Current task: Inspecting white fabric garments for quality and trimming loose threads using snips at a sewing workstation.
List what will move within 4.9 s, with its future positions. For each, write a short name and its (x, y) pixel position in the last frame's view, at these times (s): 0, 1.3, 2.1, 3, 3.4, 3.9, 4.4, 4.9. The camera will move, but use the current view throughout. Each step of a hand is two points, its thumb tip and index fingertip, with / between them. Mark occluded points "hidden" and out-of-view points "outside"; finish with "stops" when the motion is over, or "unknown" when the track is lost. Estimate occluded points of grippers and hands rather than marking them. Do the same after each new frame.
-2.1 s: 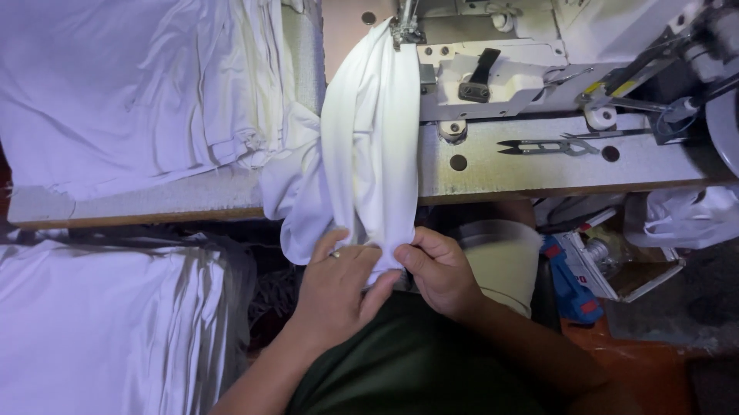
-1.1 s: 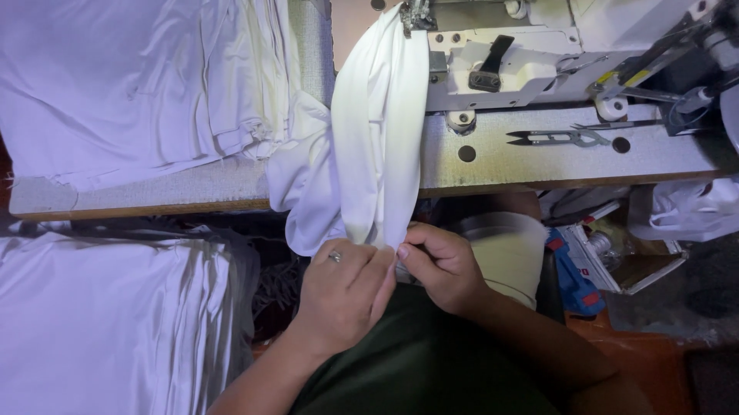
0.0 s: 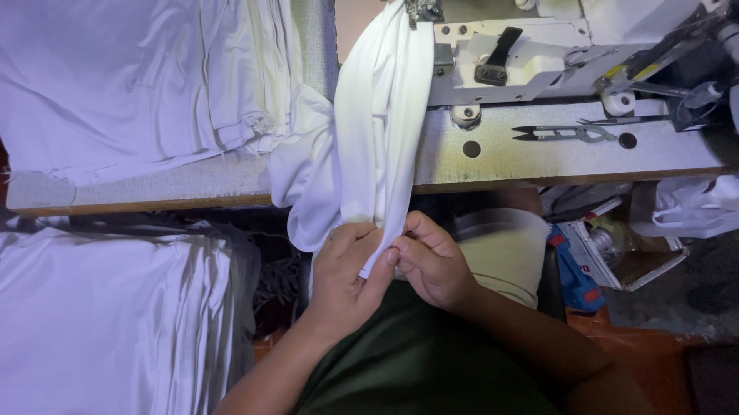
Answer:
white T-shirt: (360, 150) (271, 75) (352, 87) (369, 81) (356, 29) (328, 87) (313, 104) (317, 99)
left hand: (397, 251)/(396, 238) outside (414, 194)/(425, 196) outside (394, 156)/(376, 124) (292, 75)/(298, 66) (273, 115)/(287, 109) (262, 93)/(264, 86)
right hand: (400, 240)/(397, 240) (431, 34)/(412, 24) (405, 208)/(382, 212) (419, 105)/(410, 106) (425, 65)/(413, 62) (410, 66)/(398, 55) (411, 69)/(398, 57) (407, 69)/(394, 61)

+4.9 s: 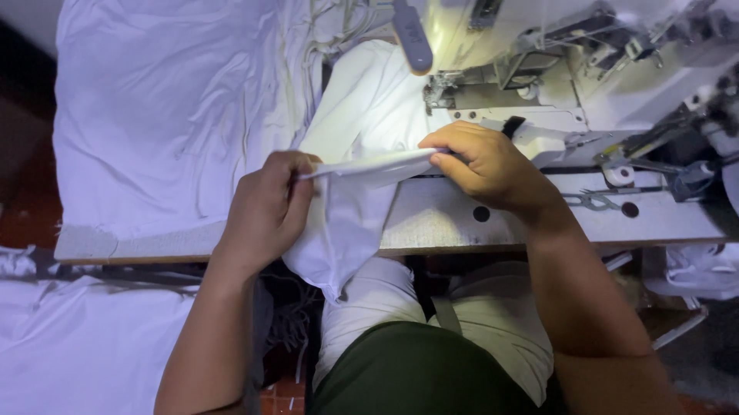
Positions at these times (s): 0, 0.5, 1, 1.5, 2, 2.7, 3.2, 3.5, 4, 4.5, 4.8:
white T-shirt: (352, 179) (362, 175) (405, 197) (395, 163) (375, 150) (369, 189) (363, 188) (365, 196) (362, 194) (376, 195) (349, 220)
left hand: (307, 175)/(310, 170) (320, 211)/(361, 211) (409, 166)/(409, 165) (395, 88)/(393, 73) (343, 51)/(337, 68) (388, 324)/(355, 336) (386, 278)/(373, 247) (403, 300)/(404, 294) (397, 259)/(398, 242) (355, 198)/(356, 193) (376, 91)/(391, 90)
right hand: (430, 155)/(419, 147) (399, 187)/(380, 186) (427, 289)/(423, 291) (438, 217)/(428, 215) (442, 151)/(430, 146) (436, 197)/(430, 184) (415, 238)/(408, 232) (418, 246)/(415, 241) (412, 242)/(406, 244) (395, 254)/(397, 250) (297, 156)/(293, 164)

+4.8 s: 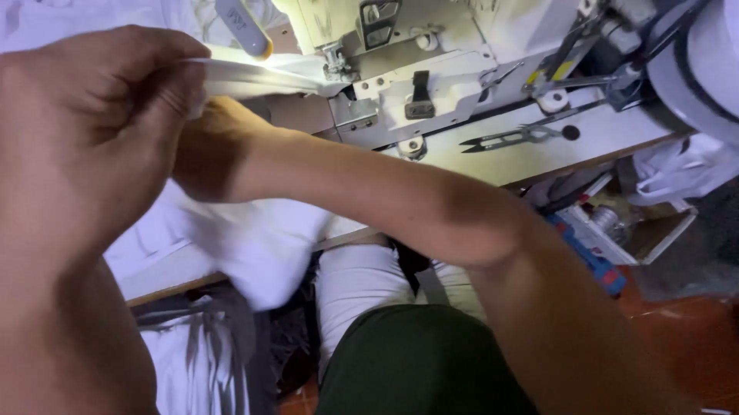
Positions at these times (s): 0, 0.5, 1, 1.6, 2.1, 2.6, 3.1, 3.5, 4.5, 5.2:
white T-shirt: (254, 213) (230, 125) (236, 167) (208, 112) (151, 159) (216, 148) (278, 165) (288, 147) (207, 162) (211, 162)
left hand: (194, 78)/(211, 72) (221, 167)/(246, 145) (201, 153)/(202, 139) (218, 147)/(244, 139) (217, 132)/(238, 155) (310, 176)/(320, 182) (319, 128)/(309, 125) (314, 98)/(301, 84) (89, 143)/(95, 129) (168, 130)/(196, 118)
right hand: (197, 165)/(196, 174) (331, 90)/(312, 85) (330, 103)/(322, 106) (320, 123)/(306, 114) (311, 119)/(317, 127) (326, 159)/(321, 163) (369, 241)/(356, 235) (357, 175)/(354, 180) (335, 127)/(322, 125) (346, 134)/(327, 130)

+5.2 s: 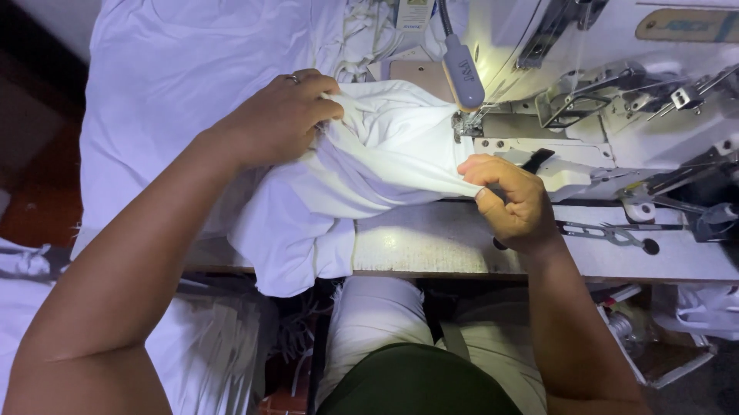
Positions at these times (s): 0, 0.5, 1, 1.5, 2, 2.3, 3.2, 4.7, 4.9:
white T-shirt: (341, 173) (336, 166) (345, 196) (389, 215) (410, 201) (411, 175) (418, 162) (395, 190) (407, 188)
left hand: (309, 129)/(334, 125) (167, 100)/(179, 116) (209, 125)/(215, 126) (385, 151)/(382, 159) (423, 163)/(414, 168) (416, 118)/(409, 124) (473, 210)/(464, 225) (372, 186)/(367, 199) (425, 281)/(398, 298)
right hand: (485, 194)/(468, 184) (475, 182)/(467, 180) (458, 186)/(461, 193) (460, 276)/(465, 286) (459, 297)/(450, 295) (463, 226)/(459, 232) (470, 283)/(462, 287) (480, 230)/(475, 212) (461, 261)/(449, 251)

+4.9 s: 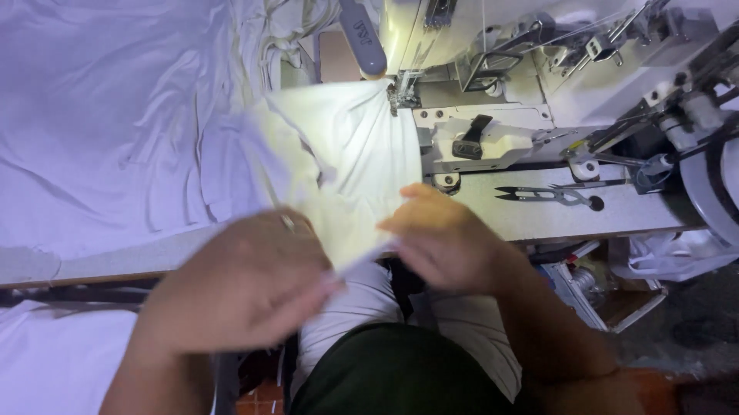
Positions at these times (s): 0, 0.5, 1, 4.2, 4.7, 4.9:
white T-shirt: (318, 173) (299, 193) (322, 212) (306, 144) (301, 140) (302, 151)
left hand: (328, 274)/(311, 294) (225, 168)/(210, 137) (369, 136)/(353, 144) (403, 131)/(363, 94) (404, 121)/(360, 66) (371, 119)/(359, 90)
right hand: (391, 244)/(378, 235) (382, 282)/(371, 280) (406, 311)/(393, 308) unknown

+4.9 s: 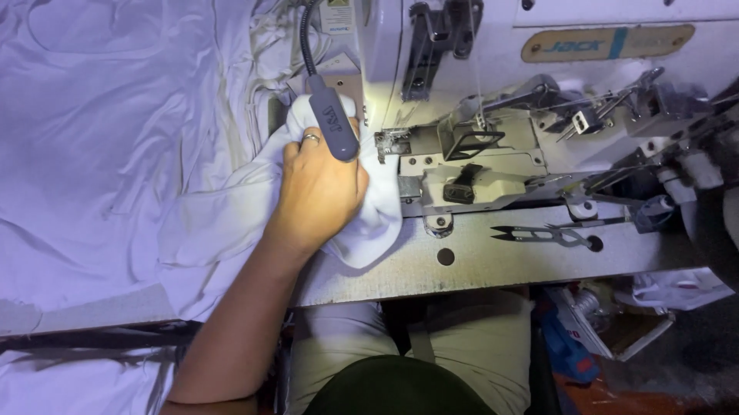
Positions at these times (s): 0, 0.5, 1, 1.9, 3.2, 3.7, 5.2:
white T-shirt: (294, 202) (285, 212) (296, 334) (273, 331) outside outside outside
metal thread snips: (540, 235) (537, 238) (447, 238) hidden outside hidden hidden
white T-shirt: (98, 156) (98, 156) (98, 156) (98, 156) (98, 156) (98, 156) (136, 222)
left hand: (366, 168)/(353, 138) (245, 151)/(243, 165) (313, 267)/(326, 261) (328, 296)/(330, 273) unknown

